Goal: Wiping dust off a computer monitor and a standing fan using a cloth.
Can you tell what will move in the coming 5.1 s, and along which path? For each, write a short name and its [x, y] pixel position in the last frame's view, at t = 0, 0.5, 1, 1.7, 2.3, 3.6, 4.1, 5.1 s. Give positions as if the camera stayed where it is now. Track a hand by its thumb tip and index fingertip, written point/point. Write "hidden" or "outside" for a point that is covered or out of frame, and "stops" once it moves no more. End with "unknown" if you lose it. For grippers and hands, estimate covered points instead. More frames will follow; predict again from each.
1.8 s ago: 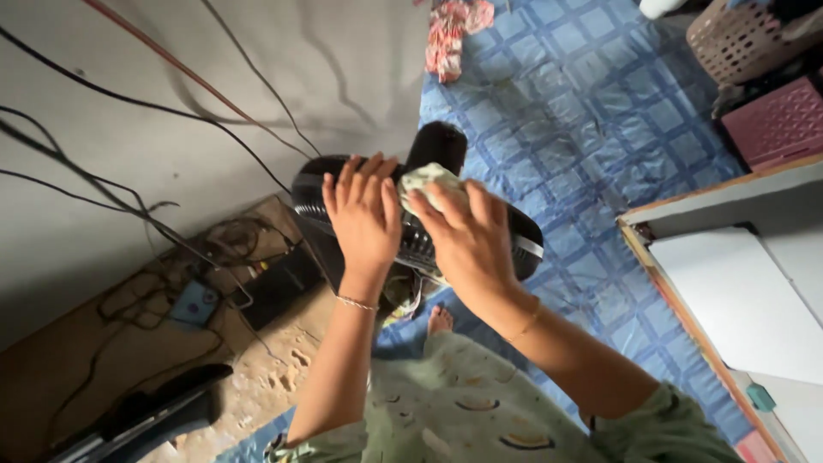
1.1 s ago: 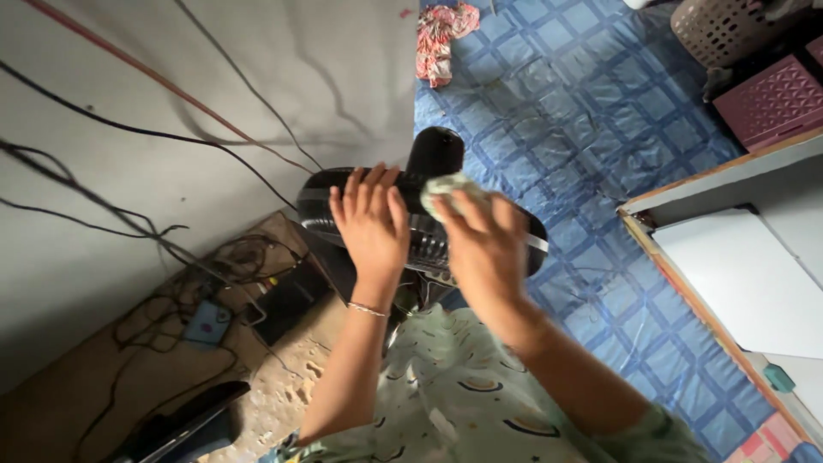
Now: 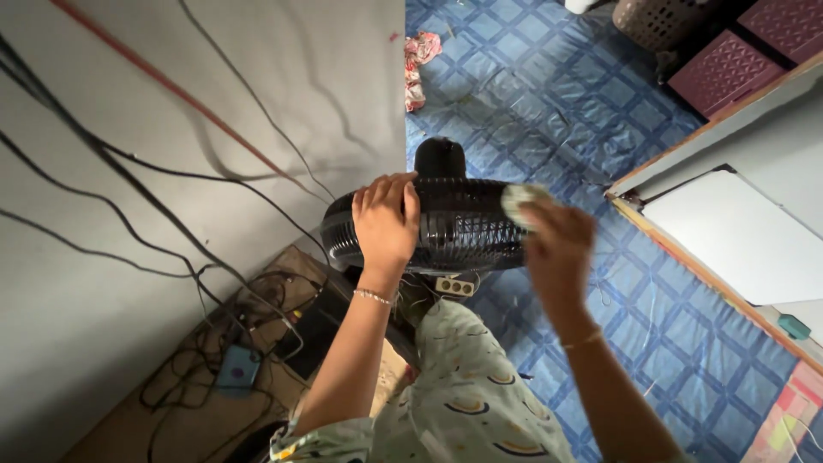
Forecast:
light green cloth: [525, 205] [444, 202] [551, 216] [563, 248] [534, 211] [491, 197] [527, 205] [534, 208]
left hand: [409, 186]/[411, 175] [408, 187]/[410, 175] [406, 186]/[409, 174] [406, 189]/[410, 177] [405, 190]/[407, 178] [460, 176]/[457, 177] [460, 178]/[455, 180] [461, 178]/[460, 171]
right hand: [534, 234]/[525, 210] [447, 234]/[433, 213] [556, 239]/[553, 217] [571, 245]/[575, 229] [540, 237]/[538, 216] [496, 237]/[483, 208] [530, 238]/[526, 211] [536, 236]/[529, 217]

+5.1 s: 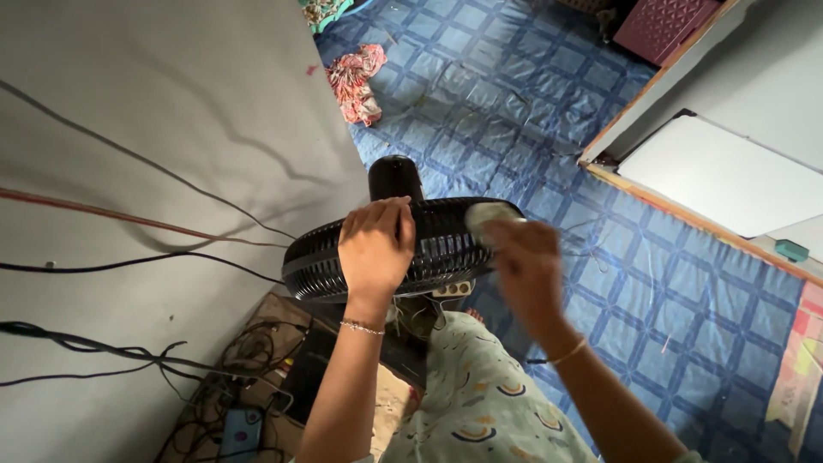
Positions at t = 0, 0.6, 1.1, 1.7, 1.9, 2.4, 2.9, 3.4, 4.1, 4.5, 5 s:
light green cloth: [490, 220] [451, 229] [489, 216] [528, 236] [459, 225] [511, 235] [425, 237] [444, 226] [482, 218] [514, 233] [484, 233]
left hand: [404, 208]/[404, 200] [405, 209]/[406, 203] [404, 207]/[401, 206] [360, 214]/[367, 206] [340, 226]/[345, 220] [339, 228]/[346, 221] [343, 226]/[350, 219] [342, 227]/[349, 219] [344, 226]/[350, 219] [338, 222]/[345, 215] [339, 221]/[346, 217]
right hand: [499, 248]/[486, 230] [466, 261]/[447, 240] [500, 249]/[489, 221] [532, 244]/[531, 227] [472, 255]/[457, 229] [519, 250]/[518, 228] [437, 267]/[422, 242] [457, 257]/[444, 231] [493, 238]/[483, 224] [520, 249]/[519, 226] [492, 264]/[478, 250]

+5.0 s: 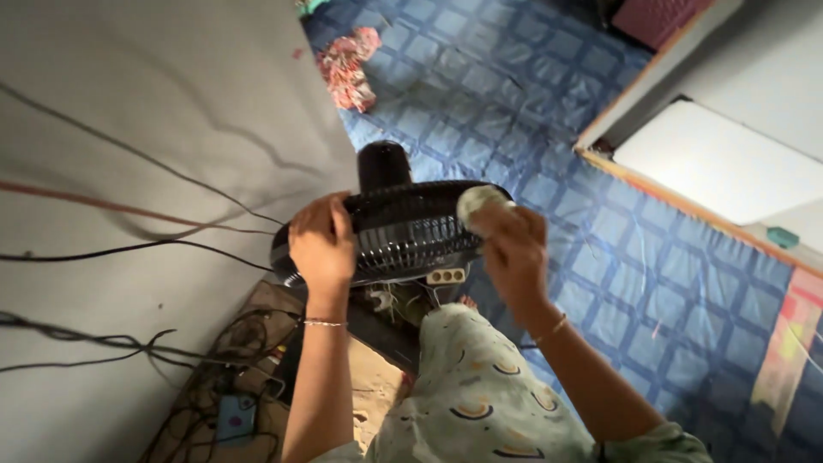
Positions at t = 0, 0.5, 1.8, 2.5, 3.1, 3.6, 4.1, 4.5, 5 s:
light green cloth: [482, 207] [489, 203] [569, 239] [294, 241] [311, 234] [334, 251] [324, 270] [259, 290] [272, 288]
left hand: [337, 200]/[344, 196] [338, 199]/[348, 195] [334, 206]/[333, 191] [307, 235]/[285, 224] [307, 260]/[311, 228] [326, 279]/[344, 241] [319, 291]/[327, 255] [257, 312]/[252, 278] [280, 311]/[272, 278]
right hand: [492, 238]/[477, 225] [512, 224]/[498, 208] [578, 235]/[575, 212] [471, 238]/[445, 228] [476, 211]/[468, 194] [406, 255]/[397, 214] [413, 257]/[395, 222] stops

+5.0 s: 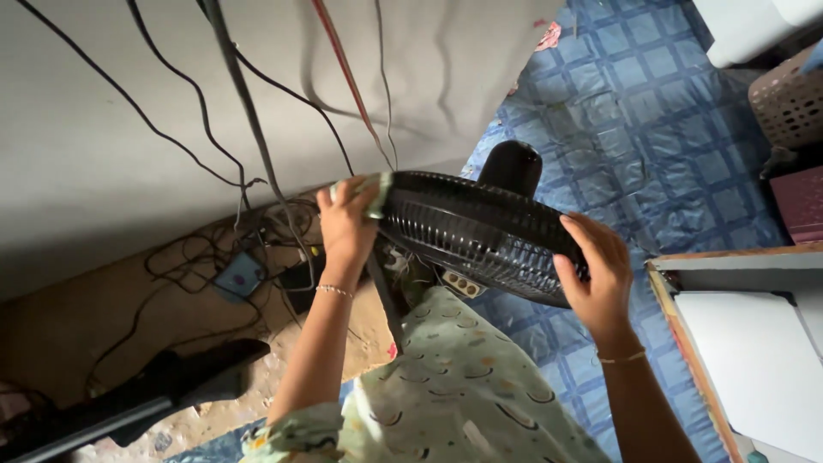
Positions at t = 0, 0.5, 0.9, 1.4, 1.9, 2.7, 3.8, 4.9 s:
light green cloth: [373, 193] [401, 196] [363, 191] [356, 214] [530, 302] [615, 282] [556, 229] [598, 289]
left hand: [365, 219]/[380, 185] [393, 216]/[409, 185] [360, 205]/[365, 180] [359, 238]/[358, 207] [499, 360]/[514, 324] [509, 157]/[489, 181] stops
right hand: [559, 251]/[567, 218] [567, 252]/[574, 222] [572, 253]/[578, 223] [567, 252]/[572, 221] [516, 308]/[516, 285] [616, 304]/[616, 274] [578, 256]/[554, 225] [605, 315]/[608, 279]

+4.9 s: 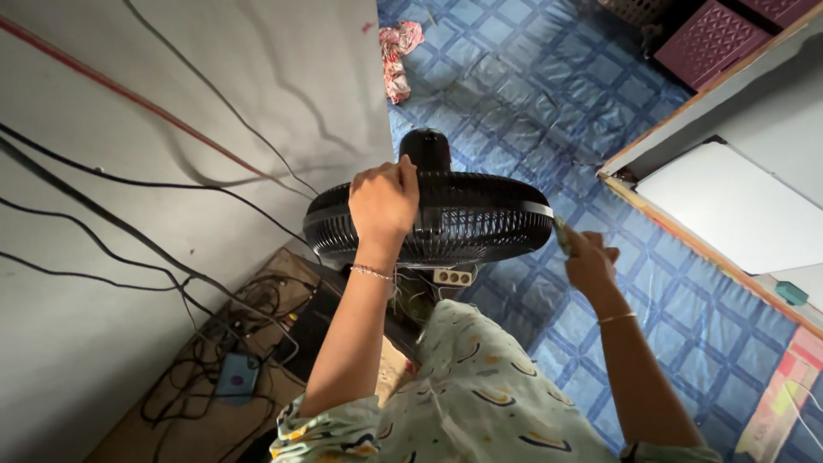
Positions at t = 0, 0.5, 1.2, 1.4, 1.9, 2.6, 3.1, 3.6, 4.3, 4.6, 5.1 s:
light green cloth: [563, 235] [532, 214] [552, 229] [545, 249] [560, 239] [406, 140] [438, 132] [462, 148] [449, 153] [432, 163] [416, 153]
left hand: [406, 158]/[402, 182] [410, 157]/[405, 180] [399, 159]/[402, 177] [398, 157]/[400, 176] [393, 161]/[396, 169] [406, 183]/[407, 161] [401, 177]/[403, 157] [398, 176]/[400, 154] [399, 177]/[403, 157] [396, 178]/[399, 158] [397, 181]/[398, 162]
right hand: [580, 256]/[568, 223] [538, 239]/[518, 213] [550, 256]/[546, 225] [549, 268]/[543, 244] [564, 238]/[562, 228] [415, 133]/[413, 138] [445, 129]/[428, 135] [455, 149]/[456, 138] [458, 167]/[450, 156] [446, 174]/[436, 162] [425, 162]/[414, 156]

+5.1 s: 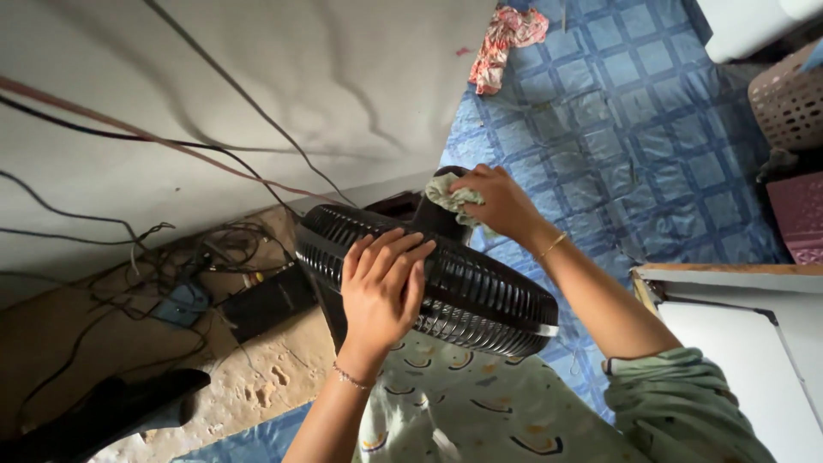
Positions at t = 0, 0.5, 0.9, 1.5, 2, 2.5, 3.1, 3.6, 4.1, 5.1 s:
light green cloth: [451, 197] [452, 225] [406, 260] [518, 313] [441, 292] [505, 311] [502, 313] [475, 301] [430, 290] [503, 311]
left hand: [418, 262]/[428, 240] [421, 259]/[428, 242] [391, 260]/[399, 227] [384, 249]/[387, 227] [395, 249]/[395, 232] [399, 241]/[393, 244] [390, 243]/[394, 239] [392, 240]/[394, 237] [390, 240]/[390, 240] [388, 236]/[391, 233]
right hand: [457, 211]/[448, 198] [460, 227]/[448, 216] [424, 291]/[403, 261] [517, 347]/[514, 316] [444, 319]/[433, 292] [502, 335]/[507, 305] [496, 337]/[500, 308] [451, 333]/[465, 297] [422, 317]/[426, 283] [487, 335]/[498, 308]

